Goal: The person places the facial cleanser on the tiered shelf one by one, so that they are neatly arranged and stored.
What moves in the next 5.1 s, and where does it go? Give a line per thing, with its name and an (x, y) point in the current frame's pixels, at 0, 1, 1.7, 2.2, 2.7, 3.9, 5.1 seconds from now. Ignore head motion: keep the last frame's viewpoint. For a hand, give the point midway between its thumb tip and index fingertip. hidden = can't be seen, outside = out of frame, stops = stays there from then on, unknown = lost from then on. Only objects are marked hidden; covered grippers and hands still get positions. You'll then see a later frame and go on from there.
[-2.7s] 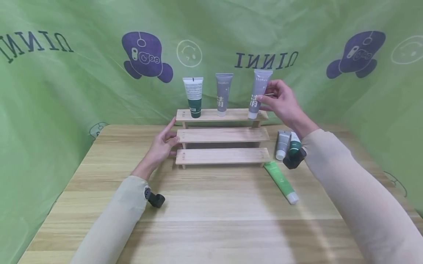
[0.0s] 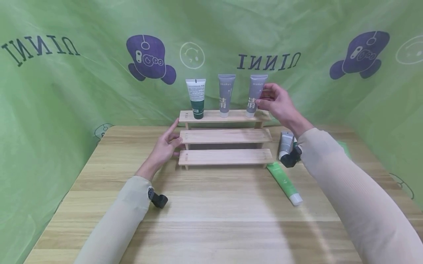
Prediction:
right hand: (260, 95) (273, 102) (279, 120) (284, 137) (291, 154) (288, 173) (284, 178)

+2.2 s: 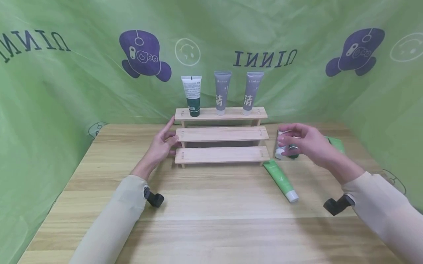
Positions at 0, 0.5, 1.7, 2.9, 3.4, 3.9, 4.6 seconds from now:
right hand: (280, 135) (287, 152) (284, 171) (280, 176) stops

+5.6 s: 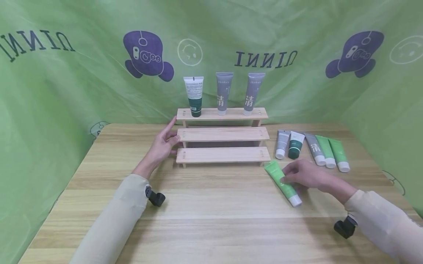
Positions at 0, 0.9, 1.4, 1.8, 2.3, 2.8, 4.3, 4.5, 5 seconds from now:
light green cleanser tube: (283, 183) (286, 186) (283, 178) (277, 170) (265, 159) (250, 147) (205, 115) (203, 115) (197, 116)
right hand: (283, 180) (287, 182) (286, 174) (280, 168) (268, 157) (253, 147) (208, 114) (205, 114) (200, 114)

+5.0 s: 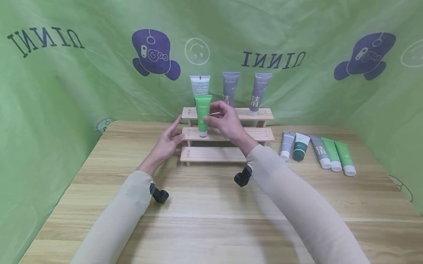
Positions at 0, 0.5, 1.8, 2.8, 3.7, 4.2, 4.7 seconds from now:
right hand: (205, 113) (202, 113) (202, 115) (222, 125) (276, 154) (312, 173) (346, 181)

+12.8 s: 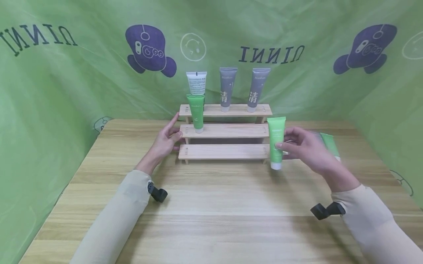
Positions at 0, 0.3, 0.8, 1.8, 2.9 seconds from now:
light green cleanser tube: (276, 142) (265, 139) (248, 129) (230, 113) (226, 114)
right hand: (279, 142) (267, 138) (250, 127) (232, 112) (229, 114)

